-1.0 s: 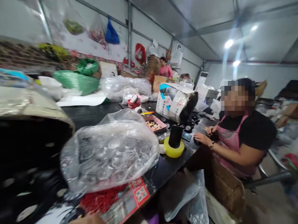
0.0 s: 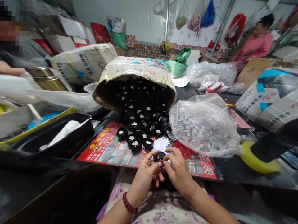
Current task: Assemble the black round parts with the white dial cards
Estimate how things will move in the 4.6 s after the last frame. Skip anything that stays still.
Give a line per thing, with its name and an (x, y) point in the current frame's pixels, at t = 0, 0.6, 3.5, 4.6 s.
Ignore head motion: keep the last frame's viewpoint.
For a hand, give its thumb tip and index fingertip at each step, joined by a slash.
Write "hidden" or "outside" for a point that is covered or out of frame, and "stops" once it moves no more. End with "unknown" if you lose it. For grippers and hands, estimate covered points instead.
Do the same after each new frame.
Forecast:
black round part: (160, 158) (161, 158) (168, 166) (170, 171)
left hand: (163, 160)/(160, 151) (166, 160)/(165, 153) (165, 158)/(169, 166) (173, 173)/(172, 166)
right hand: (167, 160)/(164, 163) (168, 160)/(164, 164) (198, 146)/(192, 140) (173, 170)/(170, 164)

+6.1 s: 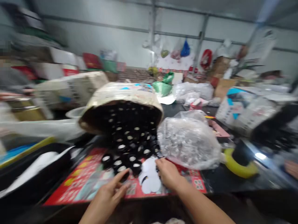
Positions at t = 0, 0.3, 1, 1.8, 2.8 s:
black round part: hidden hidden (136, 171) (132, 177) (148, 183)
round dial card: hidden hidden (159, 166) (163, 163) (150, 183)
right hand: (163, 169)/(156, 164) (154, 166)/(155, 164) (162, 160)/(160, 166) (165, 154)/(163, 158) (154, 177)/(151, 174)

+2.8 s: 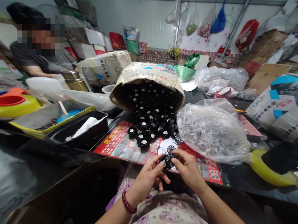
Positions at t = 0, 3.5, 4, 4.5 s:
black round part: (167, 162) hidden (175, 170) (170, 165)
right hand: (173, 158)/(170, 155) (225, 170)/(219, 161) (173, 176)/(170, 164) (191, 162)/(188, 164)

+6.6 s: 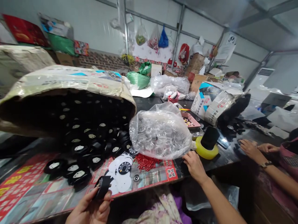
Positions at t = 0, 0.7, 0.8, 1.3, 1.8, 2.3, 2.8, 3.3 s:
black round part: (103, 187) (101, 188) (99, 190) (90, 193) (94, 192) (96, 193) stops
thin blue and black tool: hidden (178, 180) (171, 182) (115, 202) (110, 206) (111, 204) (111, 205) (114, 208)
left hand: (101, 192)/(102, 190) (98, 191)/(100, 189) (96, 191)/(98, 191) (89, 195)/(90, 200) (95, 194)/(95, 197) (95, 194)/(98, 197) stops
right hand: (186, 160)/(182, 161) (185, 180)/(178, 174) (181, 181)/(174, 175) (108, 212)/(104, 211) (105, 212)/(104, 221) (109, 209)/(108, 220) (108, 210)/(106, 220) (117, 209)/(117, 218)

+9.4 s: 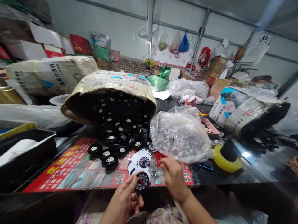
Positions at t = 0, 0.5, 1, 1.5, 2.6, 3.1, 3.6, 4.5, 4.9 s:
black round part: (142, 181) (138, 185) (143, 192) (148, 190) (134, 193) (136, 193) hidden hidden hidden
round dial card: (142, 181) (143, 186) (144, 191) (148, 189) (135, 192) hidden hidden hidden hidden
left hand: (142, 178)/(143, 178) (144, 183)/(142, 181) (145, 182)/(147, 183) (150, 189)/(149, 182) (134, 187)/(138, 185) (138, 198)/(138, 198) unknown
right hand: (164, 163)/(160, 163) (175, 151)/(173, 151) (170, 182)/(162, 178) (149, 193)/(148, 176) (138, 208)/(137, 191) (141, 196)/(134, 192) (144, 187)/(142, 177) (146, 177)/(149, 177) (146, 179)/(144, 181)

